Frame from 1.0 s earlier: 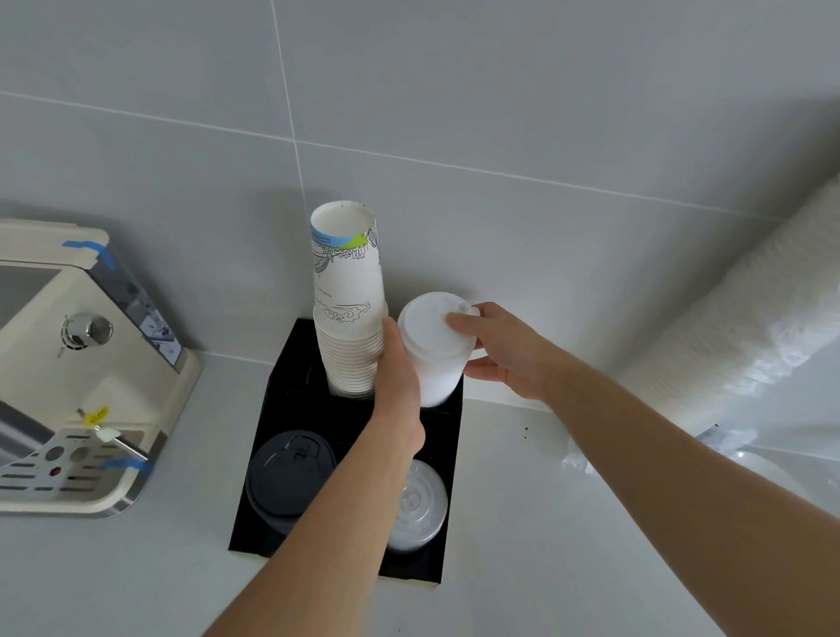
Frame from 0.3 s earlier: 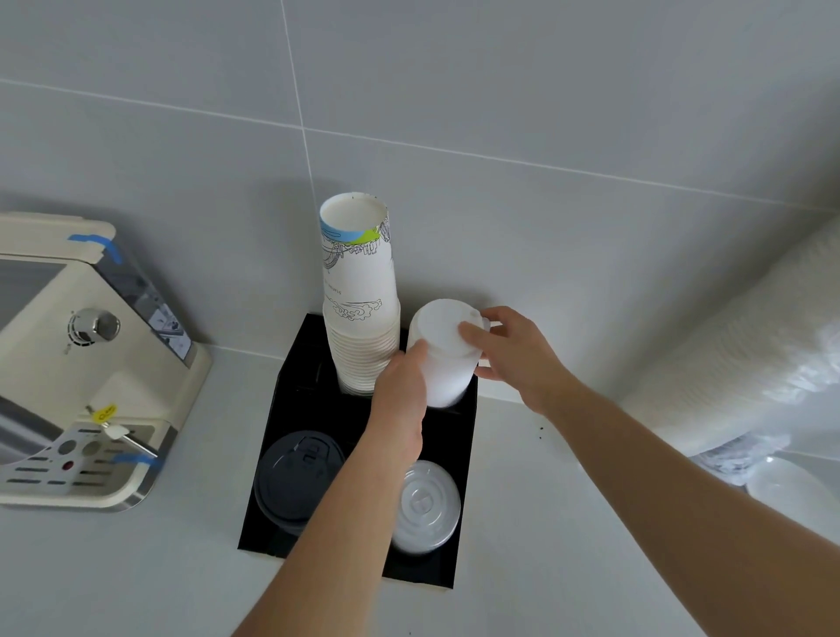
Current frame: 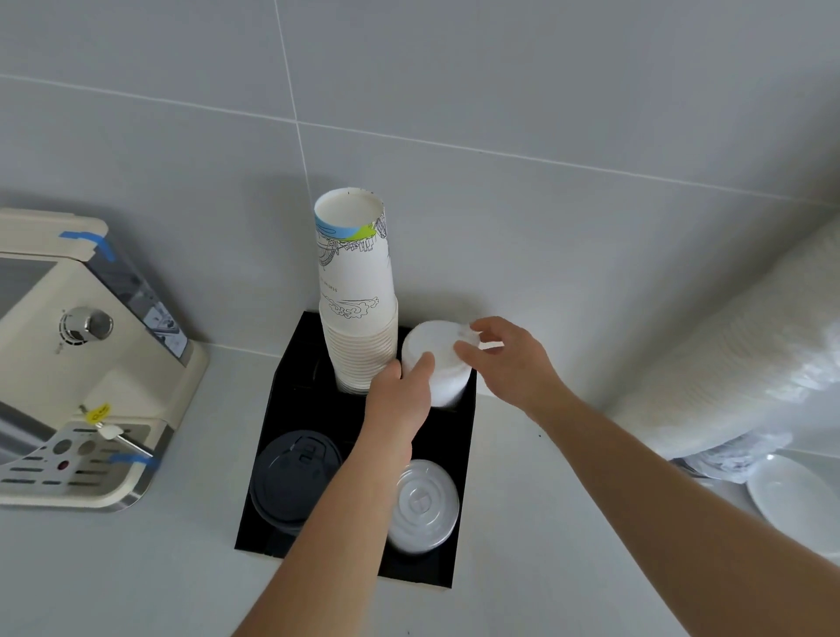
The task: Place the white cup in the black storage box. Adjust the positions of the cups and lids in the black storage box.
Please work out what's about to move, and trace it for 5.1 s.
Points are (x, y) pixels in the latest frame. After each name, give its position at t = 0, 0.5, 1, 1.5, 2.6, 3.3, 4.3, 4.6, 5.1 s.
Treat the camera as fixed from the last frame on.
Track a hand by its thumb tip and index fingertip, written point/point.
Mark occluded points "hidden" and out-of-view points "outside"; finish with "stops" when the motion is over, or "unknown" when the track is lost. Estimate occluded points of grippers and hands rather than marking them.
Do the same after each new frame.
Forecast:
stack of white cup lids: (438, 359) (437, 369) (436, 371) (438, 372) (430, 376) stops
stack of black cup lids: (295, 481) (295, 481) (295, 481) (295, 481) (295, 481) (288, 481) (282, 461) stops
left hand: (434, 351)/(425, 361) (443, 390)/(430, 377) (439, 407)/(426, 371) (446, 413)/(427, 370) (254, 604)/(264, 566) (247, 498)/(255, 475) (240, 461)/(255, 451) stops
right hand: (461, 340)/(468, 325) (461, 374)/(462, 349) (456, 377)/(461, 349) (462, 375)/(461, 358) (348, 499)/(363, 454) (294, 473)/(297, 469) (289, 457)/(308, 446) (293, 455)/(305, 447) (307, 456)/(318, 431)

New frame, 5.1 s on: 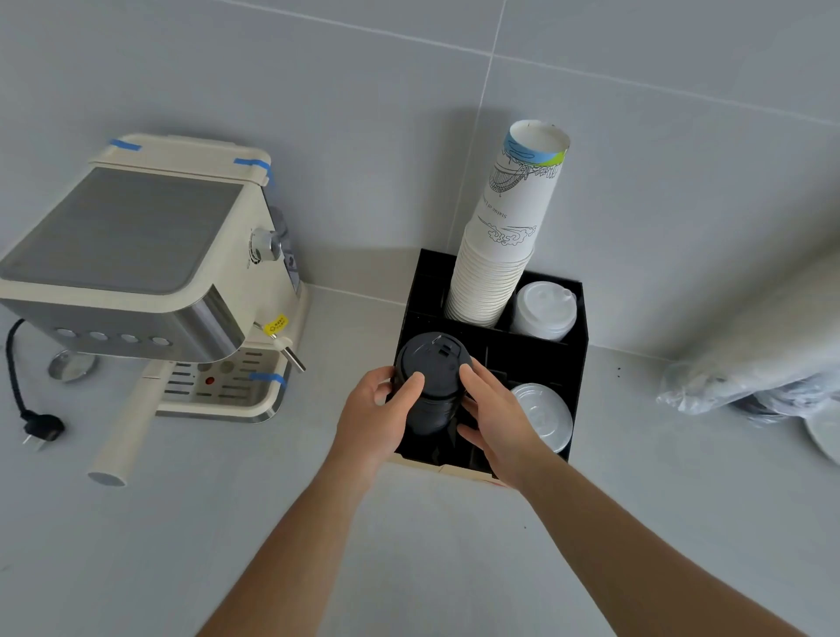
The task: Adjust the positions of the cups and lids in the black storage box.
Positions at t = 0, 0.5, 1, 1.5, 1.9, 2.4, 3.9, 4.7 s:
left hand: (417, 371)/(402, 364) (400, 390)/(391, 393) (488, 457)/(483, 447) (533, 445)/(509, 398) (520, 437)/(506, 399) (525, 441)/(516, 406) (556, 338)/(536, 304) (560, 341)/(537, 305)
right hand: (459, 369)/(457, 352) (477, 375)/(479, 355) (581, 441)/(584, 419) (549, 441)/(560, 408) (538, 443)/(552, 412) (551, 445)/(560, 420) (554, 320)/(565, 283) (553, 325)/(567, 289)

